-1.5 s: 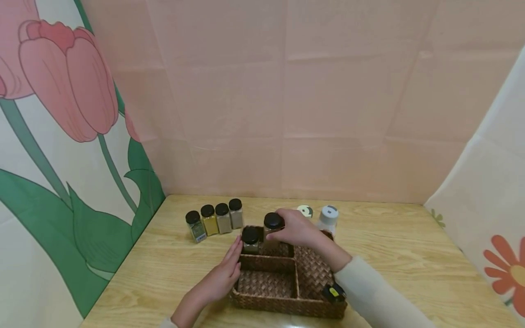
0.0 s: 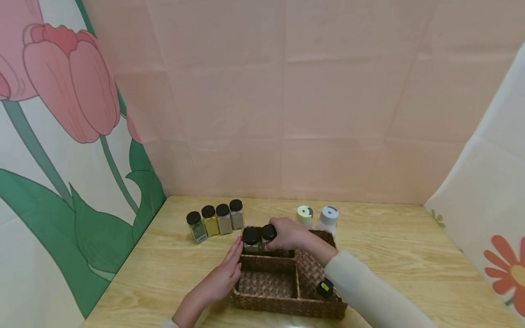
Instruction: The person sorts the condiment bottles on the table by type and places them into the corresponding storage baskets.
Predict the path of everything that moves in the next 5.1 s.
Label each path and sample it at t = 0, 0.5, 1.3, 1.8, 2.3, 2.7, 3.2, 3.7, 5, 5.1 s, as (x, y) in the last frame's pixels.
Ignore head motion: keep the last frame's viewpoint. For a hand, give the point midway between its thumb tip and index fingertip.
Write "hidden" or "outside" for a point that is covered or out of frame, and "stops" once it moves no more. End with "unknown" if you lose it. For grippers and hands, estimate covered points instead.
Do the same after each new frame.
right hand: (280, 241) (278, 244) (277, 245) (275, 239) (282, 231) (288, 229) (297, 227) (304, 228) (325, 227) (327, 227)

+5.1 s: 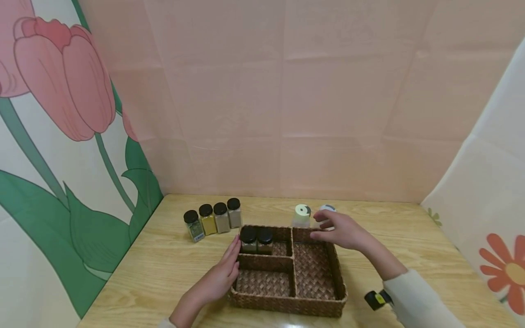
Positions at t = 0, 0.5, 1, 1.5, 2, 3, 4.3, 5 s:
right hand: (325, 225) (335, 225) (342, 226) (345, 226) (350, 226) (347, 222) unknown

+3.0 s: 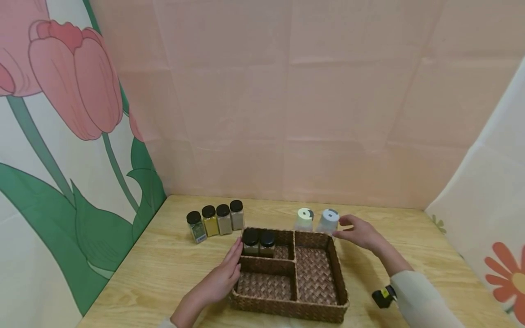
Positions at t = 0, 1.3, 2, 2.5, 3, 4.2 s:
shaker with pale blue lid: (328, 222) hidden hidden (334, 221) stops

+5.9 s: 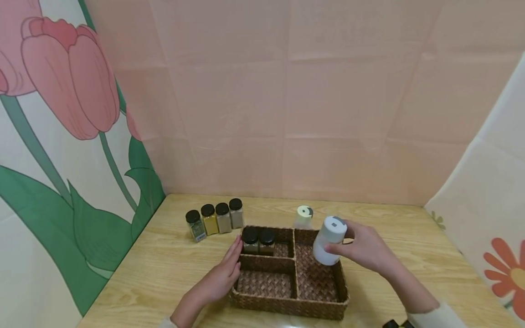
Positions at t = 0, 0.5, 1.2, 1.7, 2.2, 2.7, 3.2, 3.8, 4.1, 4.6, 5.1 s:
shaker with pale blue lid: (330, 241) (329, 246) (325, 255) (323, 260) (321, 265) (319, 267) (318, 270) (315, 276) stops
right hand: (341, 232) (339, 239) (335, 249) (333, 256) (331, 261) (329, 264) (327, 268) (325, 274) (325, 275) (325, 274) (325, 269)

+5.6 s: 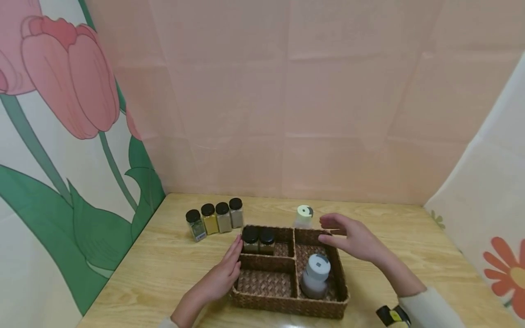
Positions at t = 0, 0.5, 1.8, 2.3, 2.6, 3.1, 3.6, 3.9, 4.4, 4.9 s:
shaker with pale green lid: (304, 217) (304, 217) (303, 216) (304, 214) (305, 213) (306, 211) (310, 208) (311, 207) (314, 209) (314, 215)
right hand: (333, 229) (333, 216) (315, 216) unknown

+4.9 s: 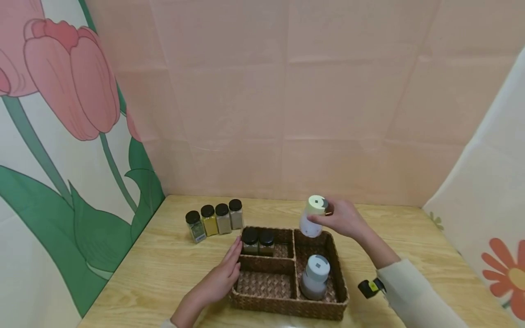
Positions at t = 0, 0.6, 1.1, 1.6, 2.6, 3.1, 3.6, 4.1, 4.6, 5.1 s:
shaker with pale green lid: (313, 216) (315, 222) (315, 228) (314, 234) (311, 244) stops
right hand: (325, 210) (327, 217) (327, 224) (325, 231) (322, 244) (320, 245) (321, 245) (321, 244) (333, 237) (341, 238)

